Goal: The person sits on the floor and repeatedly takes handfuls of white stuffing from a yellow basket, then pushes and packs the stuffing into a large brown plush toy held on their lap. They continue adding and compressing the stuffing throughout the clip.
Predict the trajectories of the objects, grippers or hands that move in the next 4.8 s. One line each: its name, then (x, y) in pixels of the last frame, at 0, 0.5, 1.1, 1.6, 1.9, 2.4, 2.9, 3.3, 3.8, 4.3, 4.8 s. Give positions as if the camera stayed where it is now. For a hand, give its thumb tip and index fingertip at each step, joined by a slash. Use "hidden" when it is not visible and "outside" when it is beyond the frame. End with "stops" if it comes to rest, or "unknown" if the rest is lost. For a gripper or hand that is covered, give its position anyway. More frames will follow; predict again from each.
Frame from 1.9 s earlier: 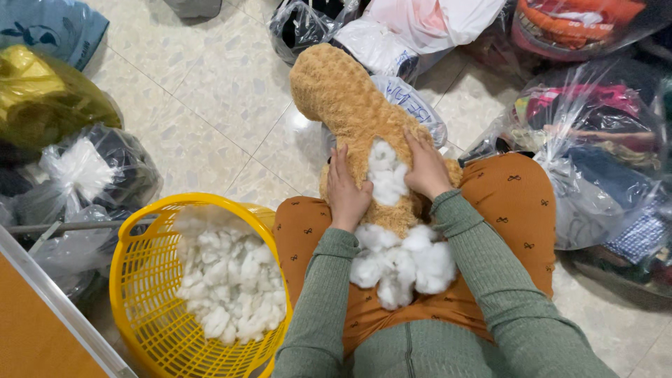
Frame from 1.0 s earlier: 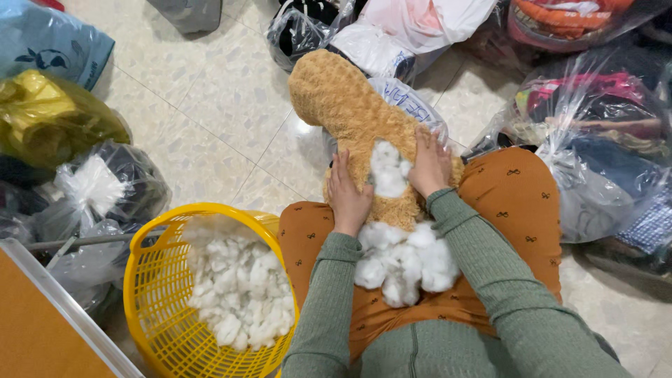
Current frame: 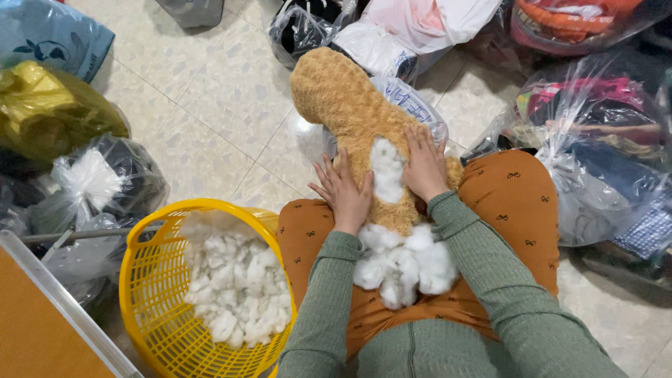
left hand: (372, 175)/(343, 149) (370, 180)/(345, 149) (371, 182)/(345, 153) (370, 182)/(344, 152) (370, 182)/(344, 152) (368, 183)/(343, 153) (367, 184)/(344, 152) (369, 185)/(345, 151) (358, 179)/(334, 149) (345, 168)/(324, 150) (357, 171)/(338, 151)
right hand: (408, 163)/(411, 124) (384, 156)/(381, 127) (407, 143)/(404, 110) (398, 154)/(398, 118) (405, 153)/(400, 116) (409, 163)/(402, 117) (382, 170)/(400, 116) (409, 168)/(400, 120) (391, 192)/(390, 162) (384, 247)/(388, 240) (399, 162)/(406, 157)

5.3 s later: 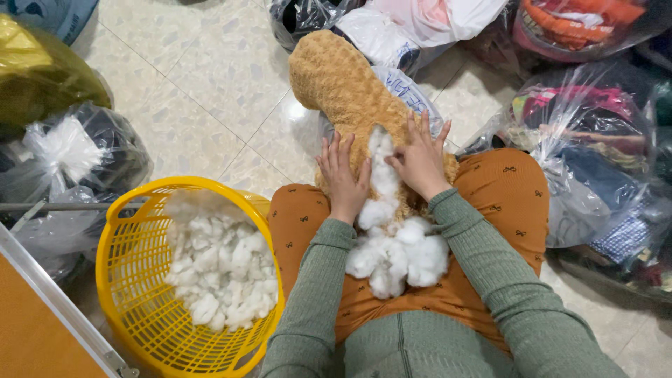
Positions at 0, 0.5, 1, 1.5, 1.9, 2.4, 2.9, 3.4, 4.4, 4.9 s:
right hand: (388, 162)/(397, 151) (418, 151)/(419, 121) (382, 187)/(388, 163) (394, 180)/(407, 177) (404, 152)/(420, 110) (412, 140)/(412, 113) (413, 217)/(410, 187) (420, 212)/(414, 196) (406, 137)/(404, 103) (386, 140)/(401, 97)

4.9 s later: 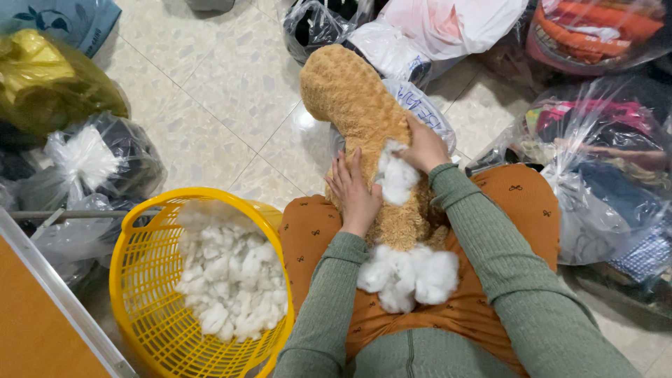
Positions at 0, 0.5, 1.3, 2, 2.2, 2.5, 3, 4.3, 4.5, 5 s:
white stuffing clump: (436, 276) (436, 276) (436, 276) (436, 276) (436, 276) (436, 276) (436, 276) (436, 276) (433, 271) (417, 189)
left hand: (374, 187)/(356, 149) (376, 187)/(360, 151) (376, 187)/(361, 152) (376, 186)/(360, 152) (375, 186)/(360, 152) (376, 187)/(361, 152) (377, 185)/(361, 152) (370, 166)/(347, 147) (369, 166)/(347, 147) (364, 165)/(347, 148)
right hand: (394, 156)/(409, 114) (401, 140)/(410, 116) (404, 139)/(409, 121) (394, 139)/(400, 120) (408, 134)/(400, 119) (395, 141)/(398, 116) (412, 135)/(402, 114) (415, 237)/(404, 214) (434, 292)/(418, 248) (423, 204)/(424, 178)

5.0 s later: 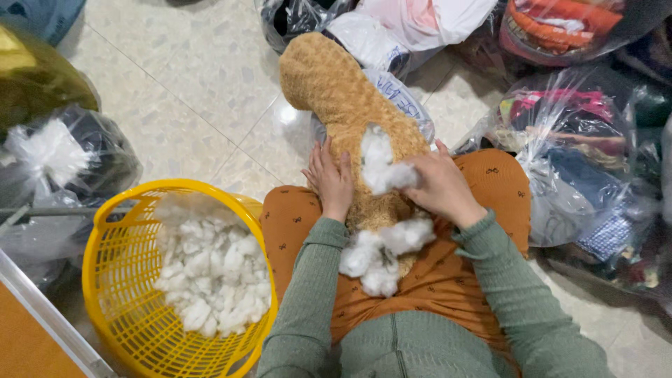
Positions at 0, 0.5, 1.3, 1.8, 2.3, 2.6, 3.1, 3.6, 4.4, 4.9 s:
brown plush toy: (359, 124) (356, 122) (356, 118) (354, 119) (351, 124) (349, 123) (354, 126) (356, 127) (365, 129) (366, 136)
white stuffing clump: (397, 176) (367, 145) (362, 148) (358, 157) hidden hidden hidden hidden hidden hidden
white stuffing clump: (358, 258) (358, 258) (358, 258) (358, 258) (358, 258) (358, 258) (358, 258) (358, 258) (353, 252) (372, 165)
left hand: (345, 155)/(327, 138) (356, 167)/(333, 140) (344, 160)/(324, 138) (352, 168)/(332, 133) (361, 162)/(319, 135) (367, 155)/(316, 130) (351, 171)/(323, 131) (342, 170)/(333, 124) (404, 263)/(419, 227) (366, 169)/(359, 158)
right hand: (403, 192)/(404, 166) (363, 167)/(372, 133) (369, 163)/(364, 154) (359, 150)/(351, 140) (356, 160)/(349, 134) (380, 157)/(392, 115) (390, 157)/(401, 124) (386, 161)/(401, 130) (381, 165)/(399, 134) (381, 146)/(394, 128)

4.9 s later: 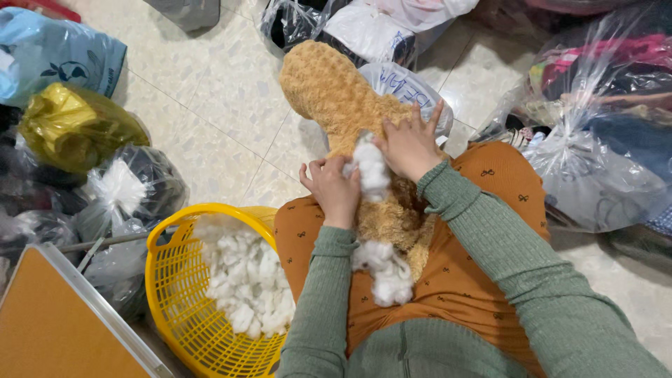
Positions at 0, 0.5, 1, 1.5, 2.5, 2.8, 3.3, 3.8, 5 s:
left hand: (359, 170)/(350, 160) (340, 176)/(321, 134) (343, 173)/(303, 142) (346, 176)/(315, 140) (339, 173)/(321, 130) (356, 155)/(307, 128) (346, 172)/(321, 131) (354, 182)/(313, 147) (340, 182)/(309, 155)
right hand: (373, 143)/(386, 119) (385, 153)/(384, 116) (393, 147)/(388, 118) (390, 152)/(385, 119) (395, 153)/(385, 120) (395, 150)/(387, 119) (396, 151)/(384, 120) (394, 149)/(385, 119) (390, 148)/(383, 121)

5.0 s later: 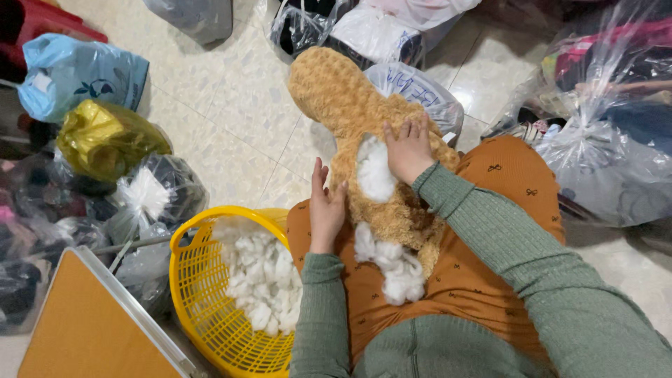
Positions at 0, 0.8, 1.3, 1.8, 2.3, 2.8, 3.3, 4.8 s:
brown plush toy: (366, 134) (362, 133) (366, 131) (368, 133) (372, 125) (373, 126) (377, 126) (369, 138)
white stuffing clump: (403, 285) (403, 285) (403, 285) (403, 285) (403, 285) (403, 285) (403, 285) (366, 149)
left hand: (346, 183)/(315, 157) (349, 181)/(352, 175) (371, 164)/(363, 161) (351, 145)/(335, 119) (355, 133)/(335, 111) (363, 142)/(341, 93) (369, 128)/(331, 95) (362, 162)/(357, 155)
right hand: (397, 147)/(389, 120) (392, 154)/(387, 120) (389, 156)/(386, 119) (395, 150)/(388, 120) (399, 145)/(389, 118) (400, 146)/(392, 118) (402, 148)/(391, 118) (386, 153)/(375, 124)

